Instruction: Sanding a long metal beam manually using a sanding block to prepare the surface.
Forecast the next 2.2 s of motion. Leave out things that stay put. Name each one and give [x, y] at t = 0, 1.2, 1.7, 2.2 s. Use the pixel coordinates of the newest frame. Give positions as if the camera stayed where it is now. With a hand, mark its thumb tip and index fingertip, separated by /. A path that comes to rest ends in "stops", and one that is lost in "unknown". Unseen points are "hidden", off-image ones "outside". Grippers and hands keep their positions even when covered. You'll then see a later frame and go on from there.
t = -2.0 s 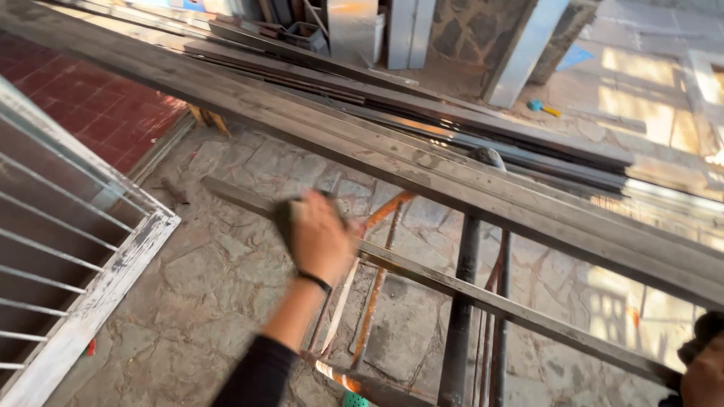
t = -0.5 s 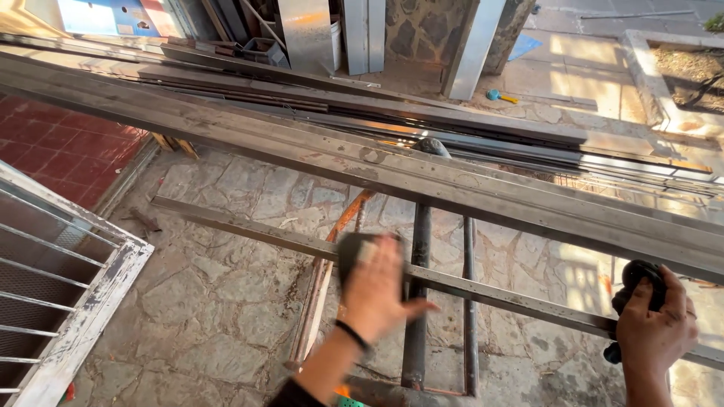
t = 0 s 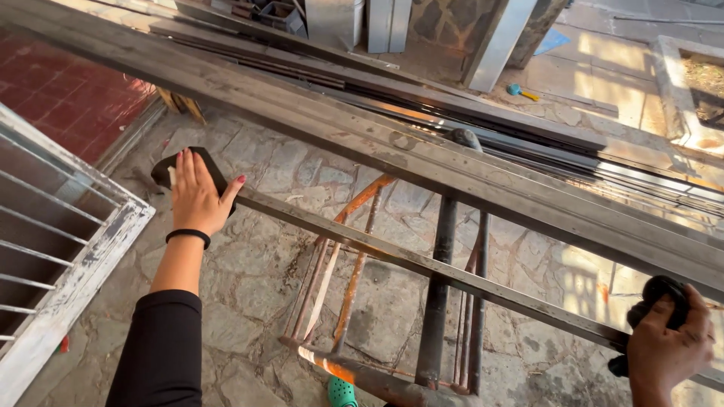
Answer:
black sandpaper sheet: [192, 174] [217, 188] [398, 253] [582, 320]
dark green rag: [658, 311] [424, 219] [685, 330] outside
long narrow steel beam: [577, 326] [716, 392] stops
left hand: [240, 178]/[193, 151] [241, 193]/[215, 159] unknown
right hand: [665, 298]/[682, 286] [415, 232]/[415, 208] [666, 332]/[683, 315] outside

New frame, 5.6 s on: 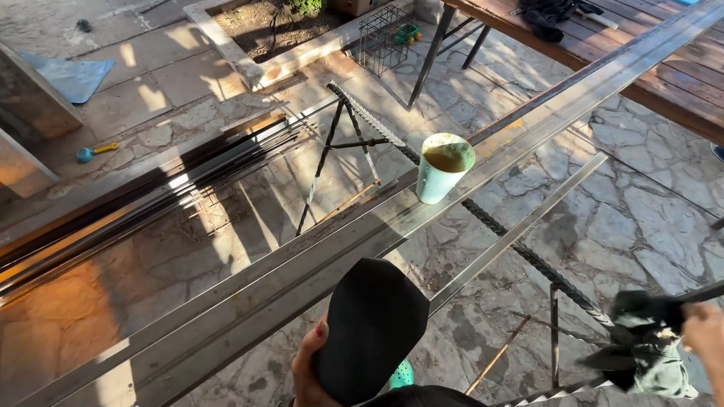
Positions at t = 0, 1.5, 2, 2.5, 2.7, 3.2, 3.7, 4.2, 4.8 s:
black sandpaper sheet: hidden [421, 306] [484, 119] [460, 150] [454, 152] stops
long narrow steel beam: [447, 292] [447, 292] [378, 350] [368, 359] [367, 361] [366, 360] [360, 363] [348, 370] [342, 374]

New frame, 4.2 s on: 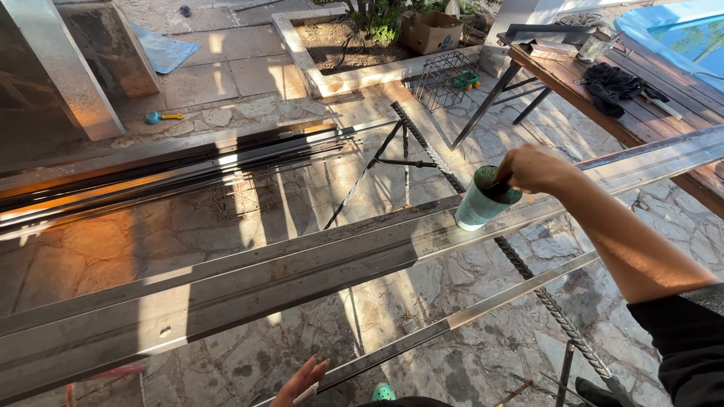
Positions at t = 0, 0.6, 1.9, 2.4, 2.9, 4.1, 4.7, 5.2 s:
black sandpaper sheet: [499, 187] [498, 187] [517, 150] [526, 152] [723, 374] [576, 395] outside outside
long narrow steel beam: [345, 373] [339, 375] hidden hidden hidden [316, 378] [315, 379] [315, 400]
right hand: [512, 184]/[497, 183] [510, 185]/[496, 183] [553, 120]/[538, 109] [563, 127]/[551, 119] outside [615, 404]/[612, 384] outside/[611, 403] outside

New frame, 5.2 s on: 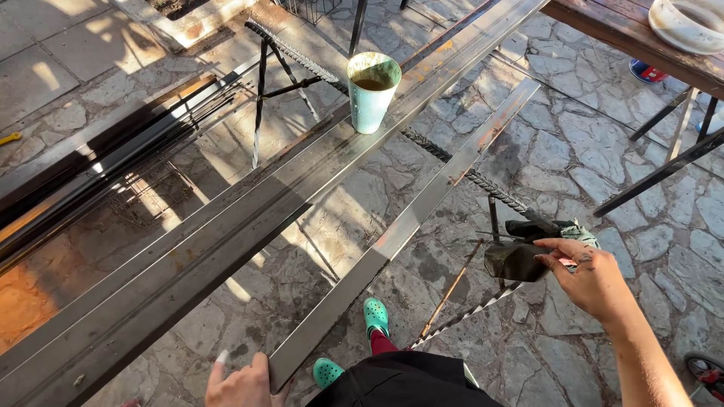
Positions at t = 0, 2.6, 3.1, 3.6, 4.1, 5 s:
black sandpaper sheet: [520, 261] [488, 138] [500, 116] [460, 151] [456, 171] [487, 135]
long narrow steel beam: [292, 354] hidden hidden [364, 275] [364, 270] [339, 279]
right hand: [542, 260]/[536, 244] [449, 138]/[483, 115] [463, 117]/[496, 99] [414, 146]/[448, 125] [409, 158]/[447, 138] [454, 136]/[466, 103]

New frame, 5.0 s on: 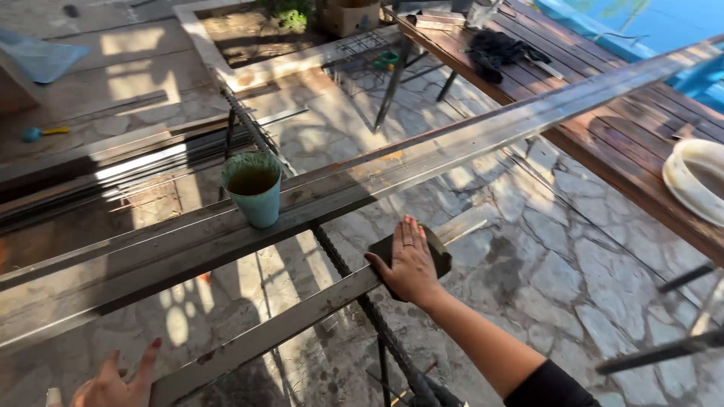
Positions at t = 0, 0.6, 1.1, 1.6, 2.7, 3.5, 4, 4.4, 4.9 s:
black sandpaper sheet: [409, 259] [432, 253] [438, 241] [430, 238] [409, 260] [419, 258] [434, 241] [441, 243] [459, 235]
long narrow steel beam: [198, 373] [164, 385] [137, 396] [188, 367] [177, 369] [183, 370] stops
left hand: [161, 345]/[121, 353] [143, 338]/[132, 365] [152, 333]/[150, 366] [247, 271]/[230, 298] [244, 270]/[240, 296] [244, 273]/[242, 301] [243, 274]/[241, 300] stops
right hand: [368, 251]/[401, 217] [385, 240]/[421, 215] [393, 224]/[433, 205] [377, 234]/[417, 210] [372, 258]/[395, 220] [374, 258]/[400, 222] [392, 235]/[421, 210] [401, 231]/[432, 210] [417, 221]/[448, 207]

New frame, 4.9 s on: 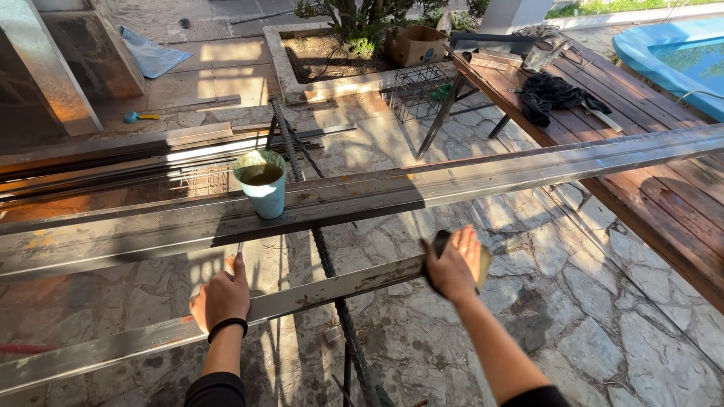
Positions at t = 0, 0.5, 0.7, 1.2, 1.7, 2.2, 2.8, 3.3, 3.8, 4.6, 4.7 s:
black sandpaper sheet: [456, 263] [468, 264] [420, 257] [405, 258] [400, 266] [398, 274] [426, 273] [427, 263] [449, 263] [394, 281] [427, 284]
right hand: [414, 241]/[451, 235] [427, 240]/[466, 227] [382, 241]/[420, 228] [364, 246]/[405, 227] [361, 251]/[400, 231] [355, 258]/[391, 237] [382, 261]/[420, 237] [381, 247]/[419, 231] [402, 246]/[441, 231] [349, 271]/[388, 246] [380, 273]/[418, 248]

